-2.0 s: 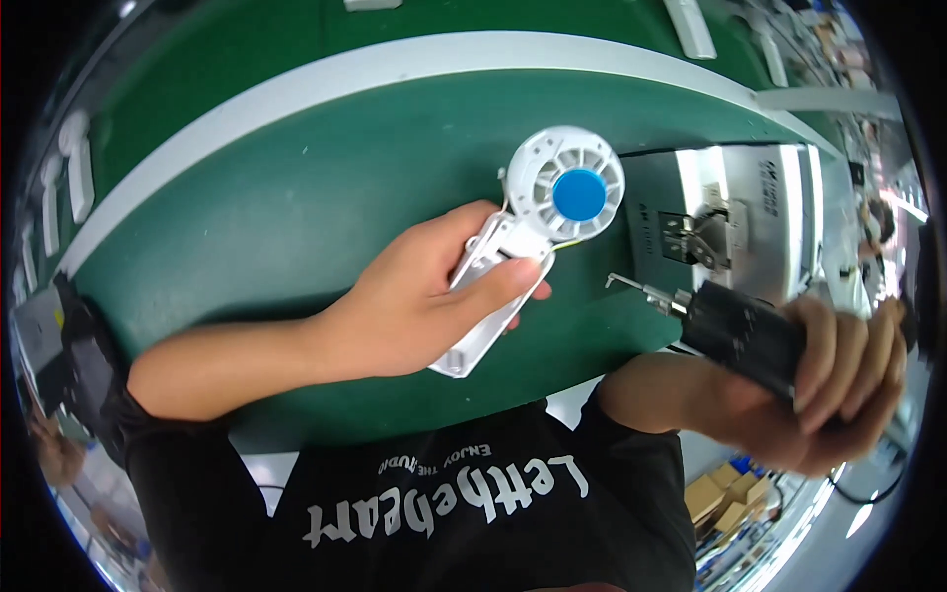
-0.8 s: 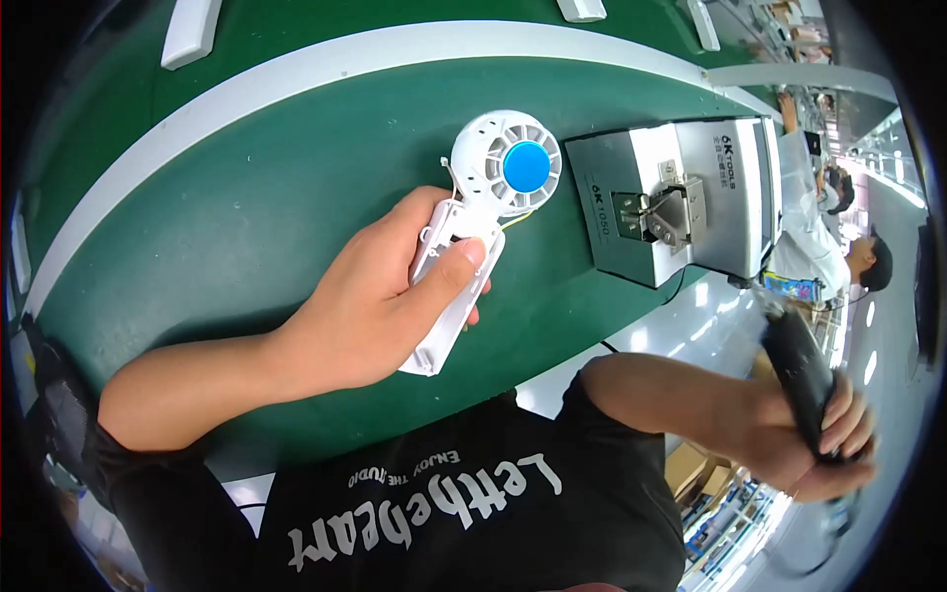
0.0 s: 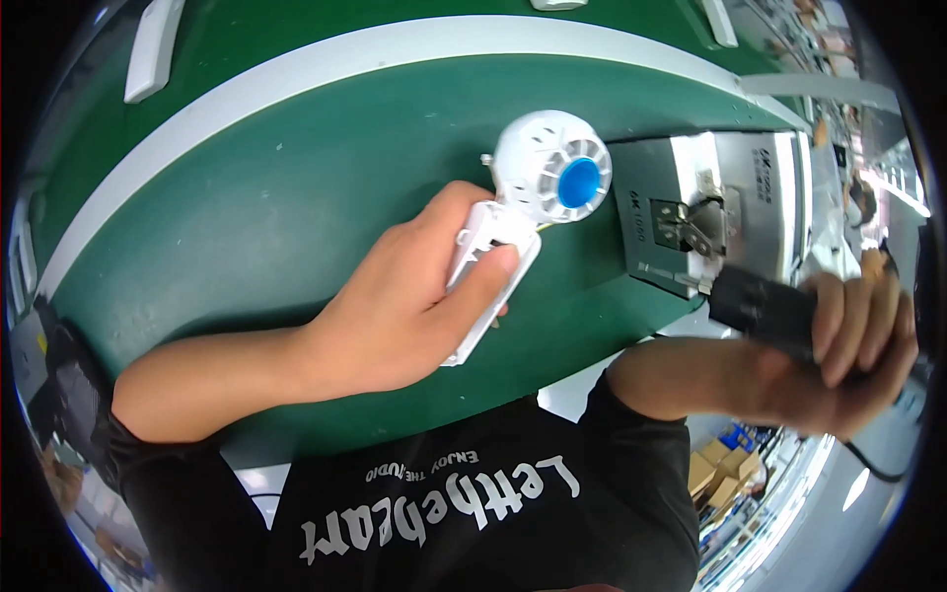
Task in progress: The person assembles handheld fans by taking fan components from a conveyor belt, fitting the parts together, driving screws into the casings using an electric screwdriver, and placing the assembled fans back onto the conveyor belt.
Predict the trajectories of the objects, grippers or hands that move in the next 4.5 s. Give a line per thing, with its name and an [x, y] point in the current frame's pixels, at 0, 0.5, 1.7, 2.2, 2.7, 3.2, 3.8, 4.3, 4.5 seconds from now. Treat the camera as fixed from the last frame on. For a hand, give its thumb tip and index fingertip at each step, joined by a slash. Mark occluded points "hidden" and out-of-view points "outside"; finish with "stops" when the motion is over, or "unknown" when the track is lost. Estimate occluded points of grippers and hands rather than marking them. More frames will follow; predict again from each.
black electric screwdriver: [799, 321] [673, 379] [782, 352] [691, 356] [811, 355] [837, 364] [750, 342] [703, 364] [671, 415]
white handheld fan with blue hub: [511, 226] [514, 220] [501, 194] [498, 196] [478, 196] [520, 200] [500, 203] [492, 195] [489, 221]
left hand: [512, 250]/[504, 233] [508, 254]/[487, 246] [503, 227]/[495, 200] [506, 232]/[498, 208] [485, 225]/[485, 202] [525, 242]/[518, 212] [504, 233]/[497, 206] [497, 234]/[486, 206] [485, 262]/[470, 229]
right hand: [914, 360]/[874, 375] [792, 550]/[770, 507] [897, 408]/[865, 412] [836, 482]/[789, 460] [887, 445]/[880, 420] unknown

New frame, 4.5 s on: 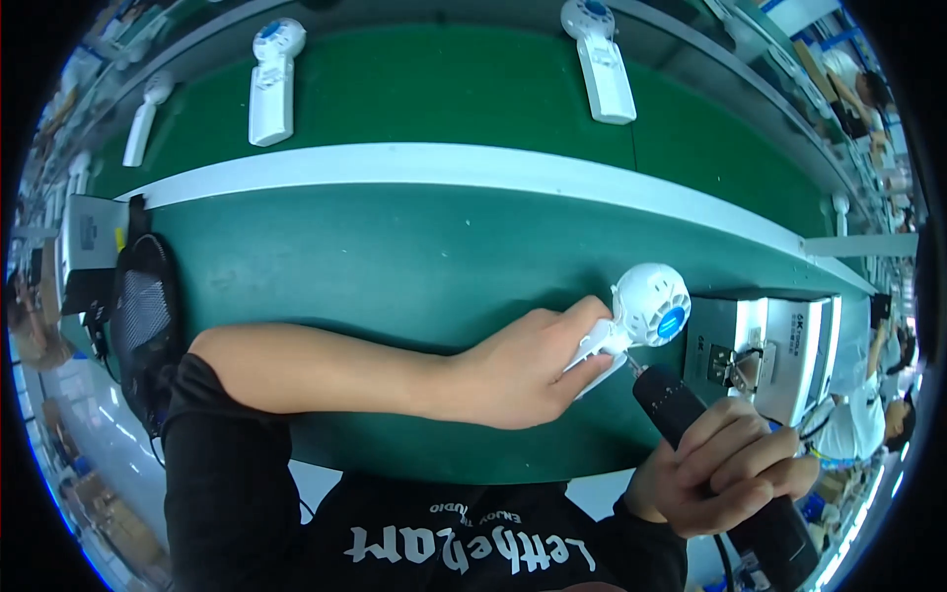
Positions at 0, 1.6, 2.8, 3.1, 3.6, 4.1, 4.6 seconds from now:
black electric screwdriver: [721, 462] [778, 441] [722, 444] [818, 448] [779, 445] [848, 438] [815, 438]
white handheld fan with blue hub: [617, 334] [644, 327] [669, 336] [677, 325] [666, 315] [669, 324] [670, 328]
left hand: [608, 362]/[599, 337] [655, 342]/[639, 328] [641, 360]/[628, 337] [641, 344]/[632, 329] [645, 339]/[637, 321] [637, 350]/[631, 330] [637, 353]/[631, 331]
right hand: [759, 507]/[749, 486] [849, 501]/[832, 506] [774, 540]/[767, 519] [870, 484]/[852, 487] [856, 474]/[838, 481] [879, 468]/[863, 468] [876, 451]/[855, 457]

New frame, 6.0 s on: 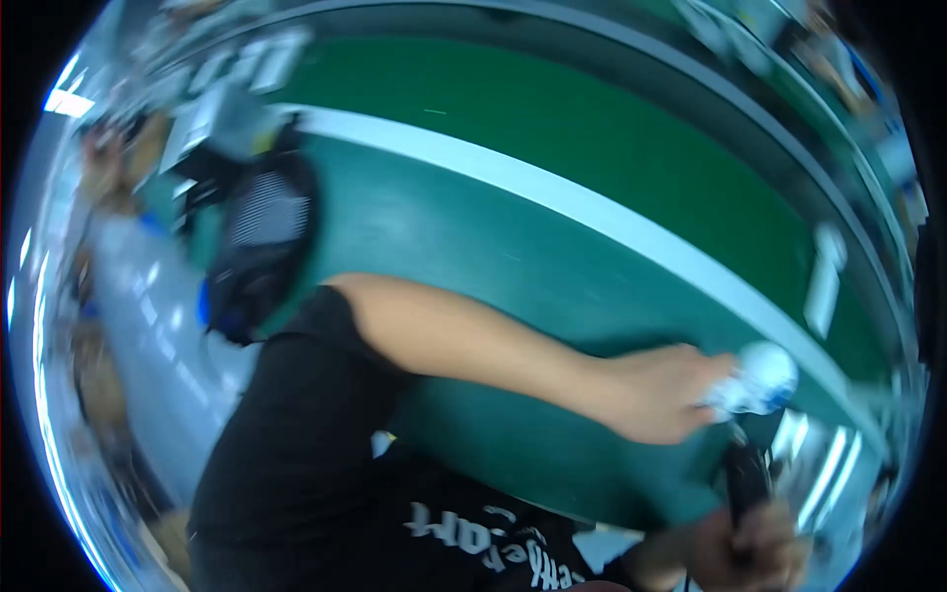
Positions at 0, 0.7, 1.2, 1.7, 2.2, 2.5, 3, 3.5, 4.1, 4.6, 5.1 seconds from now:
black electric screwdriver: [750, 503] [789, 491] [808, 484] [835, 551] [819, 544] [820, 500] [774, 498] [836, 553] [816, 522] [774, 513] [827, 548]
white handheld fan with blue hub: [735, 391] [228, 92] [187, 79] hidden hidden hidden hidden hidden hidden hidden hidden
white handheld fan with blue hub: [246, 64] [246, 64] [220, 85] [311, 47] [672, 362] [675, 360] [712, 383] [685, 380] [681, 379] [708, 389] [695, 388]
left hand: [706, 400]/[712, 371] [216, 25]/[203, 27] [206, 94]/[204, 90] [360, 30]/[404, 47] [724, 392]/[714, 385] [708, 384]/[704, 375] [713, 400]/[705, 387] [704, 400]/[697, 390] [703, 404]/[699, 390] [711, 406]/[706, 389] [705, 412]/[704, 397]
right hand: [772, 564]/[787, 551] [823, 496]/[810, 499] [843, 449]/[841, 451] unknown

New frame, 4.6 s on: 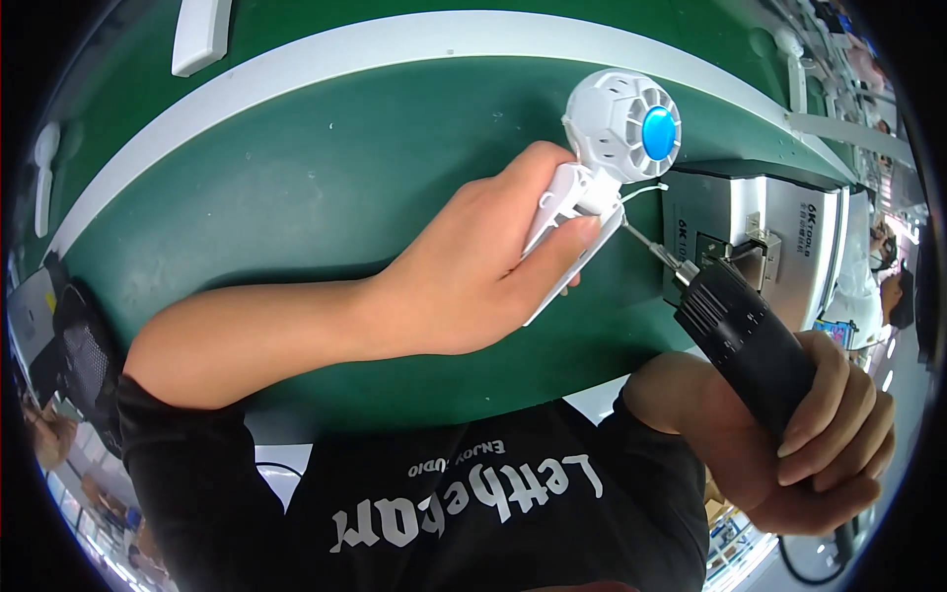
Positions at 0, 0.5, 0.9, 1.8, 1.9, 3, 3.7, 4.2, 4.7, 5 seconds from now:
black electric screwdriver: [769, 377] [858, 401] [841, 466] [778, 394] [763, 380] [725, 410] [804, 378] [767, 387] [753, 445] [816, 437]
white handheld fan with blue hub: [589, 189] [570, 194] [571, 201] [584, 192] [585, 189] [598, 223] [581, 195] [583, 197] [614, 191] hidden
left hand: [595, 228]/[579, 197] [588, 241]/[582, 212] [584, 243]/[575, 213] [585, 235]/[579, 207] [587, 235]/[577, 208] [601, 260]/[586, 226] [593, 236]/[579, 213] [586, 238]/[576, 206] [593, 205]/[568, 157] outside/[148, 9]

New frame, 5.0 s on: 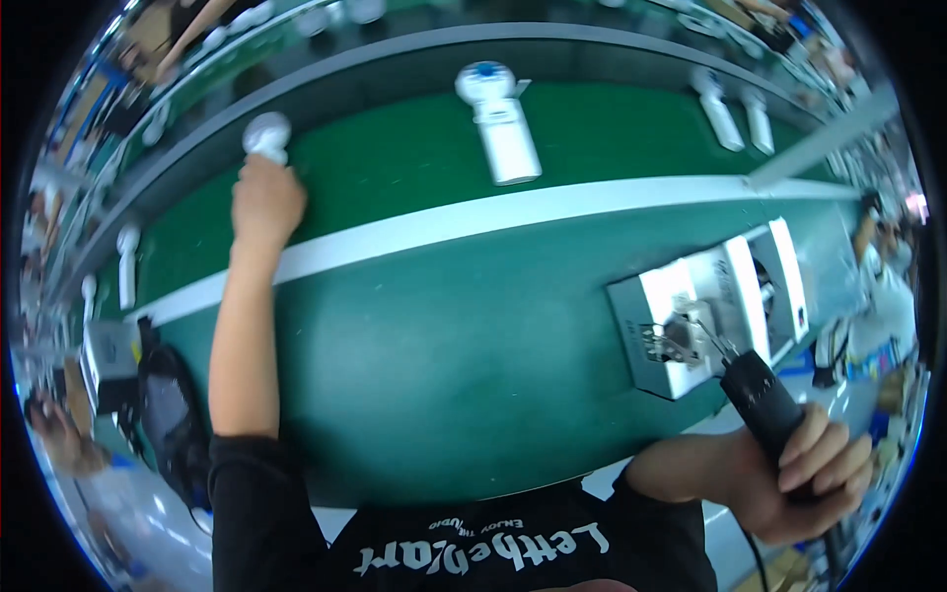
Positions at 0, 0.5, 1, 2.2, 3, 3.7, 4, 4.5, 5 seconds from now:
black electric screwdriver: [784, 437] [751, 425] [715, 412] [780, 439] [691, 389] [673, 458] [783, 435] [764, 384] [716, 419]
white handheld fan with blue hub: [266, 160] [161, 235] [161, 235] [161, 235] [161, 235] [161, 235] [161, 235] [161, 235] hidden
white handheld fan with blue hub: [499, 118] [512, 135] [546, 327] [538, 307] [541, 304] [443, 228] [318, 143] [163, 258] [163, 258]
white handheld fan with blue hub: [716, 108] [716, 108] [716, 108] [716, 108] [716, 108] [716, 108] [716, 108] [482, 141] [568, 317]
left hand: [289, 165]/[265, 162] [536, 146]/[508, 137] [565, 352]/[561, 333] [555, 341]/[549, 312] [554, 332]/[549, 312] [472, 241]/[459, 212] [353, 131]/[311, 119] [531, 141]/[516, 155] [556, 334]/[550, 338]

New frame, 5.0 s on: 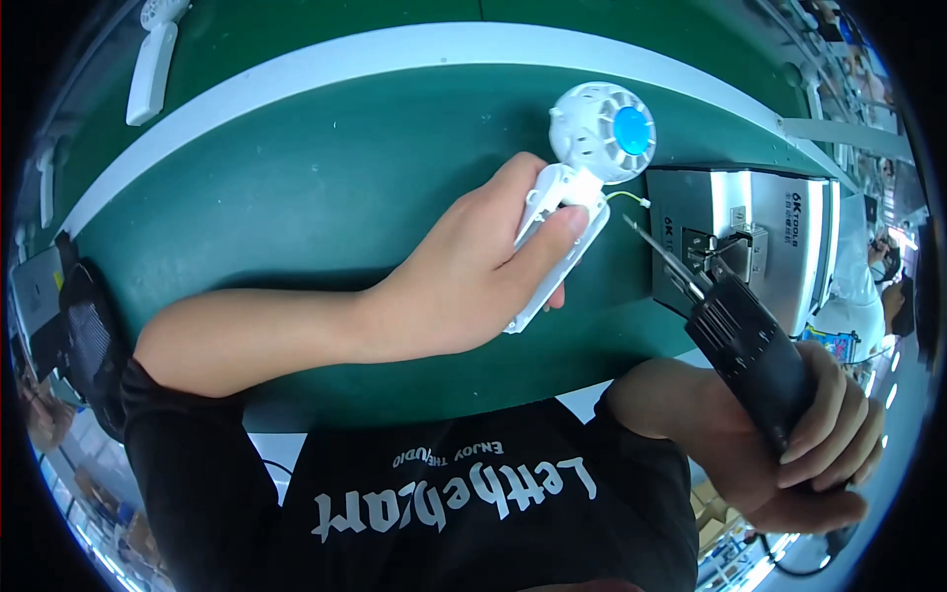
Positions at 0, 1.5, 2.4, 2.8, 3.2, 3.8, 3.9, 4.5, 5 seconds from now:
black electric screwdriver: [772, 388] [799, 360] [709, 438] [832, 432] [822, 440] [816, 381] [814, 369] [835, 348] [815, 347]
white handheld fan with blue hub: [573, 195] [578, 191] [524, 143] [132, 26] [85, 89] stops
white handheld fan with blue hub: hidden [796, 57] [796, 57] [796, 57] [796, 57] [796, 57] [796, 57] [723, 16] [704, 80]
left hand: [587, 224]/[568, 225] [586, 230]/[572, 213] [502, 166]/[480, 131] [192, 3]/[158, 8] [500, 157]/[506, 111] [524, 162]/[536, 115] [538, 134]/[538, 92] [733, 30]/outside [660, 85]/[644, 81]
right hand: [852, 511]/[840, 481] [885, 437]/[859, 435] outside/[756, 549] unknown

